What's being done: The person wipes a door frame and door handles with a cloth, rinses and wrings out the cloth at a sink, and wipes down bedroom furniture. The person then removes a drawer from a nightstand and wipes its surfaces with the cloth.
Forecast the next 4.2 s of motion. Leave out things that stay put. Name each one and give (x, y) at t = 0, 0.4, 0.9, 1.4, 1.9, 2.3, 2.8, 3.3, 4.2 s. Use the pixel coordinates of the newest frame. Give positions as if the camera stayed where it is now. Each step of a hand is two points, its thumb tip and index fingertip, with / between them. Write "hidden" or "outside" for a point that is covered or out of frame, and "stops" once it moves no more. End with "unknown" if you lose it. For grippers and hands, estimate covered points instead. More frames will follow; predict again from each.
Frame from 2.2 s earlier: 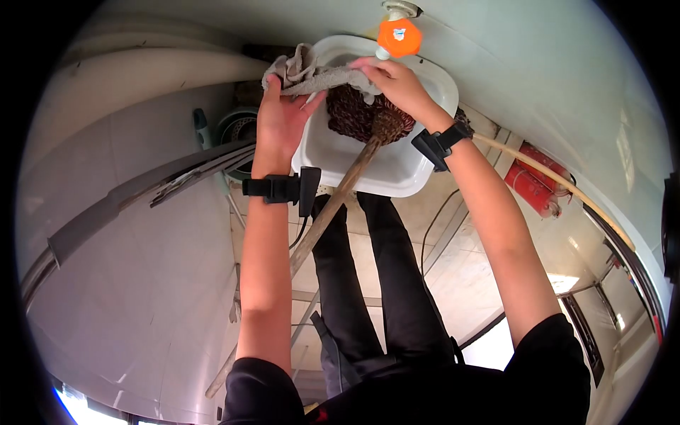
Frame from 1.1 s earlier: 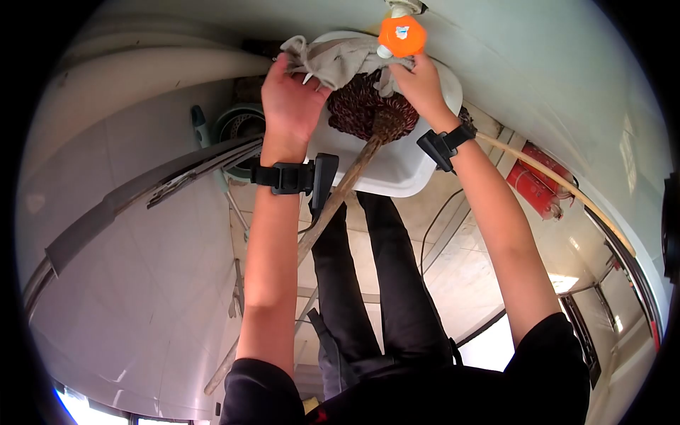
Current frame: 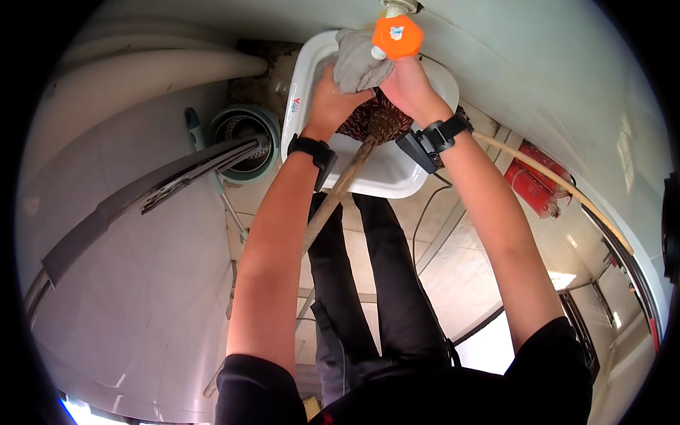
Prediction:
grey cleaning cloth: (359, 64) (380, 71) (365, 81) (372, 92) (380, 91) (365, 71) (366, 65) (375, 64) (370, 77)
left hand: (374, 90)/(348, 60) (366, 86)/(355, 58) (362, 102)/(351, 84) (368, 113)/(360, 113) (376, 118)/(371, 112) (360, 97)/(344, 84) (364, 91)/(347, 75) (367, 86)/(354, 67) (367, 98)/(358, 92)
right hand: (380, 50)/(370, 23) (391, 41)/(381, 40) (382, 41)/(371, 45) (377, 49)/(370, 58) (381, 56)/(376, 59) (396, 48)/(389, 48) (392, 48)/(390, 40) (410, 51)/(404, 45) (377, 53)/(377, 50)

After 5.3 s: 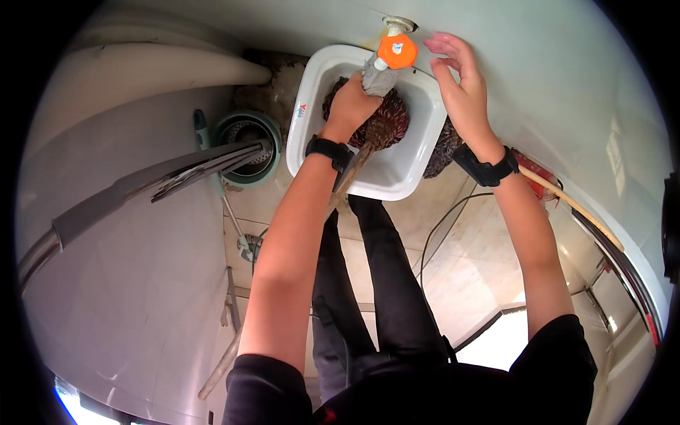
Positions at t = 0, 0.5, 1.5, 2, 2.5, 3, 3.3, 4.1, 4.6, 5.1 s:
grey cleaning cloth: (377, 80) (367, 77) (329, 136) (392, 179) (398, 184) (428, 198) (445, 199) (457, 194) (466, 176) (477, 191)
left hand: (379, 93)/(369, 72) (367, 88)/(359, 70) (326, 168)/(309, 139) (374, 209)/(402, 173) (375, 209)/(365, 173) (412, 209)/(408, 185) (438, 205)/(433, 174) (452, 213)/(439, 187) (452, 205)/(452, 182) (453, 221)/(457, 201)
right hand: (424, 57)/(428, 33) (383, 53)/(387, 35) (424, 84)/(415, 84) (415, 132)/(390, 138) (403, 154)/(399, 147) (449, 173)/(443, 172) (466, 167)/(463, 167) (481, 139)/(481, 163) (497, 127)/(496, 151) (517, 152)/(510, 170)

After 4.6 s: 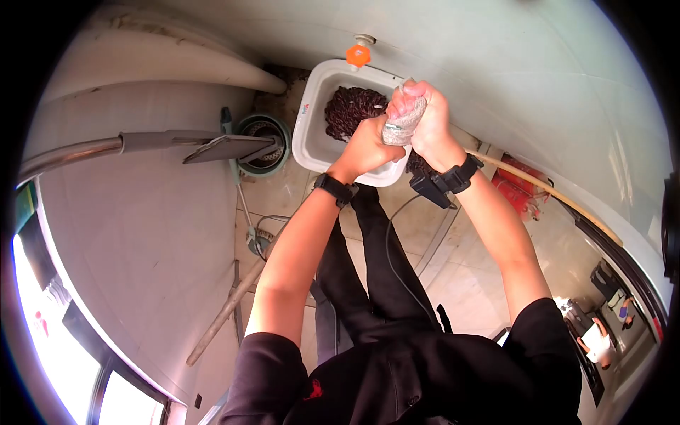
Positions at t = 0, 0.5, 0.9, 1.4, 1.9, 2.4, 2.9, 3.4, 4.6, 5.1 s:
grey cleaning cloth: (402, 124) (405, 129) (396, 129) (300, 157) (418, 247) (482, 376) (459, 406) (462, 410) (585, 339) (600, 313)
left hand: (399, 151)/(399, 136) (397, 159)/(399, 145) (382, 166)/(383, 143) (310, 202)/(294, 175) (403, 286)/(398, 262) (460, 393)/(476, 371) (443, 409)/(461, 399) (453, 413)/(465, 402) (590, 341)/(593, 336) (613, 306)/(611, 303)
right hand: (410, 83)/(415, 100) (420, 92)/(423, 108) (413, 85)/(395, 96) (492, 292)/(513, 275) (462, 389)/(470, 380) (471, 403)/(477, 391) (460, 413)/(466, 407) (464, 414)/(467, 411) (582, 340)/(581, 339) (590, 323)/(589, 321)

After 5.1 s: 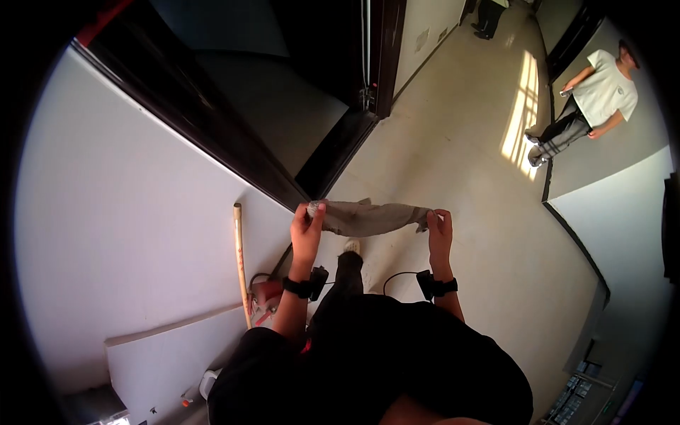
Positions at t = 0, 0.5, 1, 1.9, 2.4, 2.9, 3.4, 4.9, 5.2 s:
grey cleaning cloth: (369, 218) (334, 102) (332, 37) (273, 10) outside outside stops
dark brown door with copper handles: (324, 48) (324, 48) (324, 48) (324, 48) (324, 48) (324, 48) outside stops
left hand: (319, 202)/(320, 205) (301, 98)/(305, 95) (343, 26)/(334, 31) (253, 14)/(251, 16) (258, 0)/(254, 0) outside outside outside outside
right hand: (430, 209)/(431, 208) (390, 84)/(393, 86) (344, 51)/(345, 46) (293, 2)/(292, 4) outside outside outside outside outside

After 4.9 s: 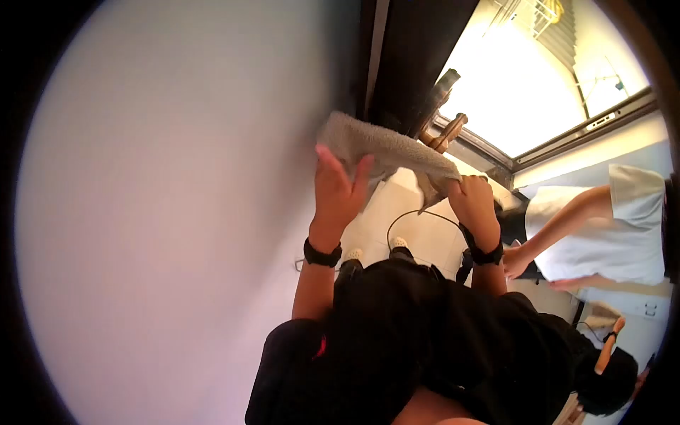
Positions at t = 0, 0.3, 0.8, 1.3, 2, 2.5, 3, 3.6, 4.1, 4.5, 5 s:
grey cleaning cloth: (388, 154) (403, 161) (424, 176) (453, 214) (534, 230) (539, 246) (557, 165) (557, 175) (551, 165) (524, 149) (514, 173)
dark brown door with copper handles: (409, 64) (414, 55) (486, 96) (512, 132) (542, 143) (555, 128) (559, 112) (552, 106) (555, 105) (574, 119) (574, 119)
left hand: (372, 154)/(319, 125) (388, 128)/(356, 96) (400, 165)/(397, 151) (434, 212)/(430, 211) (509, 222)/(508, 217) (519, 229)/(519, 226) (540, 133)/(544, 130) (555, 171)/(560, 170) (535, 162)/(543, 152) (506, 167)/(520, 169) (521, 167)/(521, 176)
right hand: (450, 176)/(451, 181) (441, 171)/(434, 157) (431, 195)/(438, 177) (450, 226)/(463, 212) (541, 232)/(550, 223) (547, 250)/(555, 244) (566, 191)/(575, 191) (552, 179)/(554, 181) (546, 172)/(551, 168) (529, 155)/(529, 152) (514, 178)/(503, 186)

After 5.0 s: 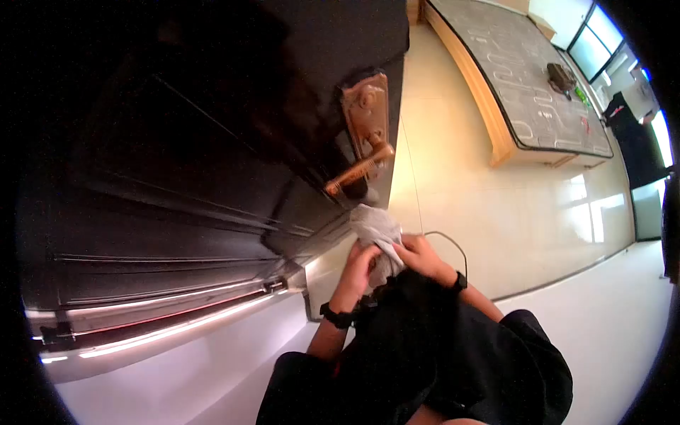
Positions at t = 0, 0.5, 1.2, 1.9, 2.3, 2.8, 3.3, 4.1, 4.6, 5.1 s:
grey cleaning cloth: (377, 236) (395, 199) (409, 185) (353, 159) (352, 166) (352, 166) (355, 165) (352, 164) (382, 120) (371, 101)
dark brown door with copper handles: (212, 159) (212, 159) (212, 159) (215, 133) (212, 142) (221, 146) (227, 147) (218, 137) (197, 128) (182, 110)
left hand: (369, 234)/(372, 223) (385, 212)/(387, 208) (337, 212)/(322, 203) (342, 181)/(326, 167) (339, 183)/(325, 169) (339, 187)/(325, 168) (341, 187)/(326, 168) (341, 187)/(327, 168) (354, 162)/(326, 138) (383, 125)/(366, 98)
right hand: (387, 235)/(396, 239) (389, 222)/(402, 220) (467, 144)/(456, 163) (376, 177)/(373, 159) (377, 167)/(374, 158) (374, 174)/(371, 160) (372, 175)/(371, 160) (370, 174)/(373, 148) (420, 84)/(432, 58) (377, 81)/(378, 68)

